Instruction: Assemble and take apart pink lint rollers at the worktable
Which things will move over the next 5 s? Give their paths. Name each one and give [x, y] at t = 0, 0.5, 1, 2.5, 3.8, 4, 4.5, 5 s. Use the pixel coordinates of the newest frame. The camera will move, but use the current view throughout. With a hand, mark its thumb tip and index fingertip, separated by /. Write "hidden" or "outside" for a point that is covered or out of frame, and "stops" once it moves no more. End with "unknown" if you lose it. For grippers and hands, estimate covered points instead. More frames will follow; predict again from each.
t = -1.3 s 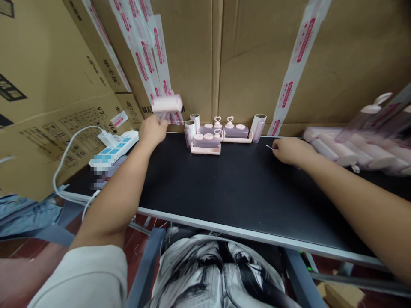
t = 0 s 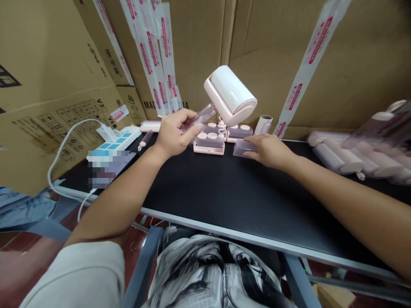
pink lint roller frame with clear handle: [216, 106] [221, 108] [236, 153] [312, 143] [308, 133] [282, 146] [247, 172] [242, 183]
clear purple roller cover: [244, 148] [235, 145] hidden [248, 145] stops
white adhesive roll: [232, 89] [239, 92] [252, 154] [355, 146] [339, 136] [300, 149] [259, 175] [253, 177]
pink heart-loop handle cap: hidden hidden hidden [199, 129] hidden hidden [256, 137] [256, 137]
left hand: [205, 126]/[197, 124] [207, 129]/[200, 125] [215, 159]/[216, 153] [202, 113]/[199, 131] [257, 128]/[263, 120] [257, 107]/[257, 110] [259, 179]/[248, 158] [258, 174]/[250, 164]
right hand: [245, 153]/[242, 142] [235, 148]/[232, 142] [255, 135]/[244, 138] [297, 161]/[373, 108] [308, 138]/[344, 110] [285, 147]/[302, 125] [248, 180]/[251, 158] [242, 188]/[242, 170]

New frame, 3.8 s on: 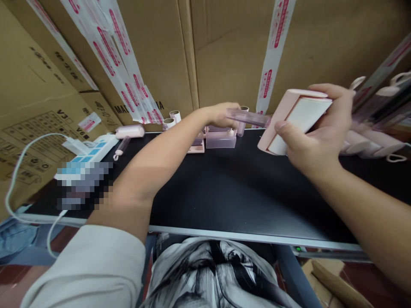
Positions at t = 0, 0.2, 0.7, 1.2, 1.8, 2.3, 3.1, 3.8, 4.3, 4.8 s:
pink lint roller frame with clear handle: [271, 123] [252, 139] [221, 171] [215, 184] [207, 183] [207, 181] [203, 185] stops
white adhesive roll: [302, 122] [271, 139] [233, 172] [226, 176] [221, 174] [220, 169] [233, 155] [228, 161] [226, 162] [220, 156]
pink oval roll end cap: hidden hidden hidden hidden hidden hidden [227, 138] [213, 153] [205, 156] [198, 148]
left hand: [233, 121]/[238, 113] [227, 101]/[228, 104] [232, 177]/[222, 156] [230, 172]/[221, 163] [225, 168]/[209, 157] [222, 166]/[208, 156] [199, 171]/[201, 171] [214, 167]/[216, 152] [211, 161]/[204, 149] [207, 147]/[200, 142]
right hand: [274, 128]/[304, 94] [256, 139]/[270, 115] [224, 179]/[225, 155] [218, 187]/[217, 169] [214, 180]/[210, 164] [215, 177]/[213, 162] [225, 161]/[227, 147] [224, 174]/[219, 154] [231, 169]/[226, 147] [239, 162]/[228, 149]

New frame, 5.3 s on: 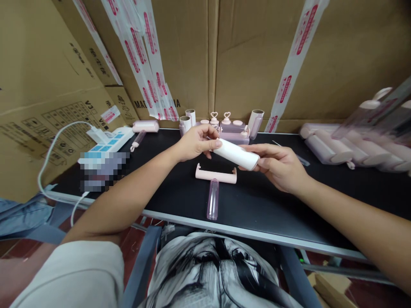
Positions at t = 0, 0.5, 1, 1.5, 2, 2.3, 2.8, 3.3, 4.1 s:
white adhesive roll: [236, 155] [271, 120] [281, 115] [279, 116] [284, 133] [279, 141] [282, 130] [287, 116] [284, 118]
pink oval roll end cap: [215, 145] [214, 125] [236, 132] [238, 131] hidden hidden hidden [237, 134] [237, 134]
pink oval roll end cap: hidden hidden hidden hidden hidden hidden [298, 131] [233, 118] [225, 132]
left hand: [226, 145]/[217, 139] [223, 133]/[219, 125] [236, 138]/[244, 124] [242, 137]/[246, 123] [279, 140]/[291, 123] [282, 152]/[291, 132] [296, 146]/[298, 130] [248, 122]/[239, 121] [228, 137]/[223, 132]
right hand: [253, 162]/[246, 150] [293, 134]/[287, 122] [305, 128]/[301, 117] [299, 127]/[301, 119] [292, 131]/[291, 125] [288, 138]/[288, 134] [318, 112]/[288, 123] [304, 118]/[307, 116] [302, 122]/[308, 118]

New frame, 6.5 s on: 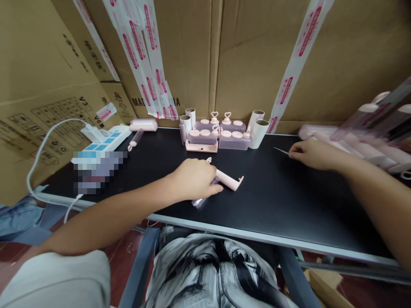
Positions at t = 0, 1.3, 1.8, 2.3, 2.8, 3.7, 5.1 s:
small screwdriver: [288, 154] [244, 178] [240, 176] [238, 176] [238, 174] [238, 176] [241, 178]
pink lint roller frame with clear handle: [220, 177] [225, 174] [222, 172] [220, 171] [221, 170] [220, 171] [225, 167]
left hand: [221, 188]/[207, 182] [230, 167]/[222, 177] [230, 160]/[218, 176] [228, 157]/[213, 176] [230, 156]/[214, 172] [225, 157]/[218, 173] [228, 181]/[223, 169]
right hand: [290, 156]/[292, 158] [249, 181]/[236, 180] [245, 179]/[235, 175] [242, 180]/[234, 176] [242, 179]/[232, 174] [242, 181]/[232, 177] [249, 183]/[235, 177]

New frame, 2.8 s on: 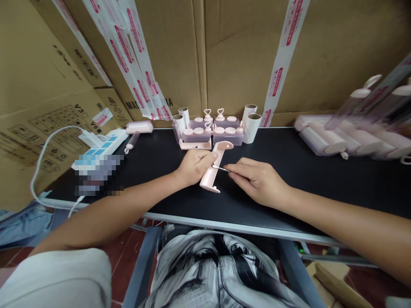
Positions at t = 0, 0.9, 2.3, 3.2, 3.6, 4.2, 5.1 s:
left hand: [219, 153]/[206, 169] [215, 154]/[210, 170] [219, 178]/[214, 166] [218, 176]/[212, 165] [218, 176]/[212, 167] [221, 175]/[213, 162] [221, 175]/[210, 163]

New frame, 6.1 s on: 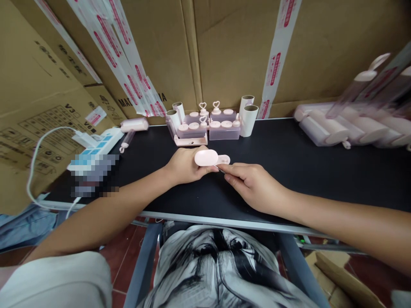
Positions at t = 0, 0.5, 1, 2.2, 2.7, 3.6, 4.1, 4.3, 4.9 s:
small screwdriver: [224, 172] [224, 172] [222, 176] [223, 175] [223, 175] [228, 172] [228, 177] [228, 179] [228, 167]
pink lint roller frame with clear handle: [210, 158] [211, 160] [207, 167] [209, 175] [210, 178] [214, 173] [214, 181] [215, 184] [213, 166]
left hand: [218, 170]/[207, 160] [221, 172]/[208, 164] [220, 183]/[209, 173] [214, 194]/[213, 185] [214, 197]/[216, 187] [219, 188]/[212, 181] [217, 194]/[214, 193] [216, 197]/[214, 197] [219, 180]/[220, 177]
right hand: [226, 176]/[212, 172] [225, 175]/[211, 171] [227, 179]/[212, 176] [233, 179]/[219, 174] [233, 178]/[219, 176] [229, 179]/[230, 177] [233, 179]/[232, 181] [234, 180]/[235, 181] [239, 171]/[235, 172]

